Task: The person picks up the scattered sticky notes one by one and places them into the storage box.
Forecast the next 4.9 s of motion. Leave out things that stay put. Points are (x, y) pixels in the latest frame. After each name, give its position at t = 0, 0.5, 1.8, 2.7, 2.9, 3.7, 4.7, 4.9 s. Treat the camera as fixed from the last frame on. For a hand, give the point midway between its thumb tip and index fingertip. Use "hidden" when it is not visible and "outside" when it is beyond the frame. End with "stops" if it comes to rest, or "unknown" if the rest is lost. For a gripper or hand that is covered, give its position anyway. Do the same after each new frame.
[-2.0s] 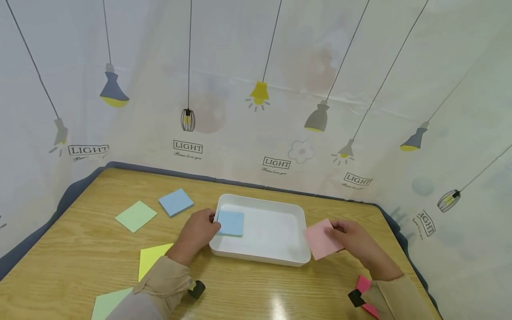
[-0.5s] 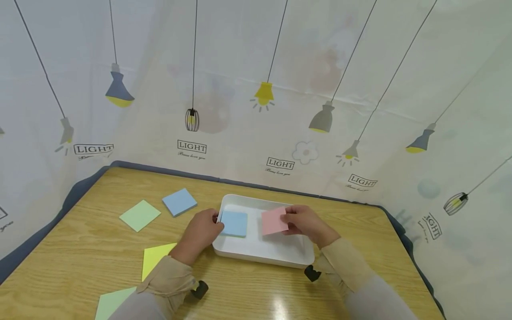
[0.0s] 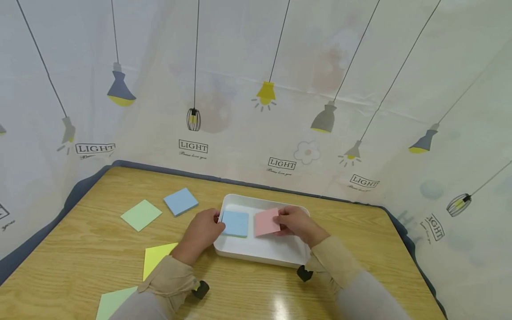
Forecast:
right hand: (273, 216) (269, 220) (272, 227) (282, 225) (288, 224) (327, 237) (359, 276) (363, 285)

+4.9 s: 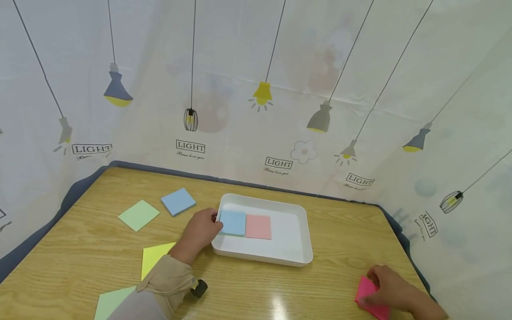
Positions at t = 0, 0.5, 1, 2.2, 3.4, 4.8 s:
hot pink sticky note pad: (373, 298) (372, 297) (371, 299) (369, 296) (342, 264) (307, 226)
right hand: (359, 281) (361, 288) (360, 289) (362, 276) (342, 249) (311, 215)

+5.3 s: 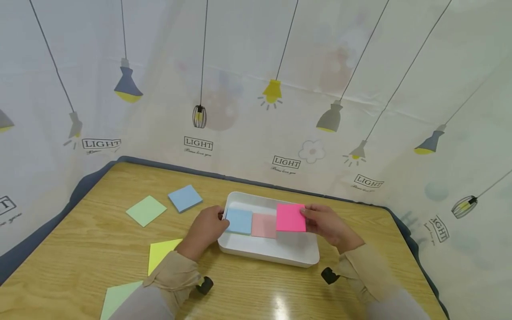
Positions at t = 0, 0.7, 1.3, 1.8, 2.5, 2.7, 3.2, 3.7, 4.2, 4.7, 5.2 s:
hot pink sticky note pad: (291, 218) (267, 220) (265, 224) stops
right hand: (297, 209) (275, 212) (274, 217) (276, 219) (276, 219) (278, 217) (287, 216) (299, 214) (312, 210) (310, 219) (308, 226)

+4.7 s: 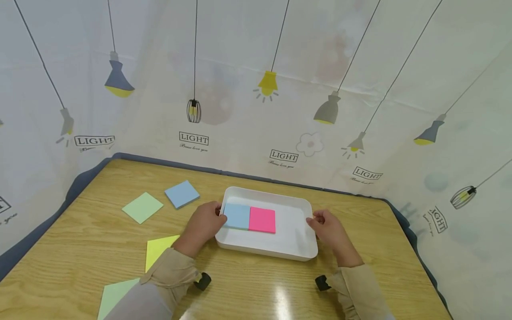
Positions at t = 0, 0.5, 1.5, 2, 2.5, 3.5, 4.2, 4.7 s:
light green sticky note pad: (118, 300) (118, 300) (118, 300) (118, 300) (118, 300) (118, 300) (127, 303) (129, 304)
left hand: (226, 210) (226, 211) (226, 212) (216, 201) (180, 213) (147, 289) (145, 292) (146, 294)

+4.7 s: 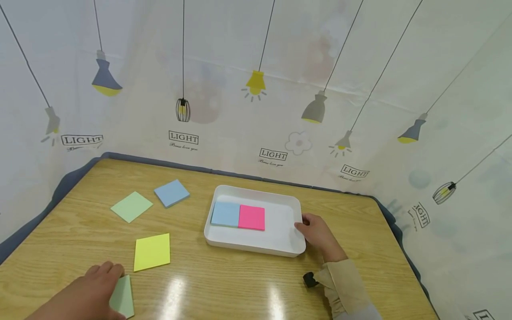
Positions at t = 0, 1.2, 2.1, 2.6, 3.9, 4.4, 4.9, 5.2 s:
light green sticky note pad: (114, 300) (130, 302) (198, 251) (228, 225) (273, 217) (283, 219) stops
left hand: (134, 293) (150, 289) (207, 239) (229, 213) (267, 205) (276, 207) stops

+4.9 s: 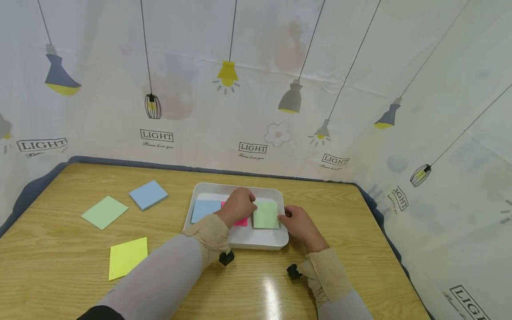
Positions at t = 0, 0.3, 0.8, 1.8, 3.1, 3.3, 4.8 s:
left hand: (256, 202) (255, 201) (255, 200) (232, 196) (167, 202) (160, 207) (145, 252)

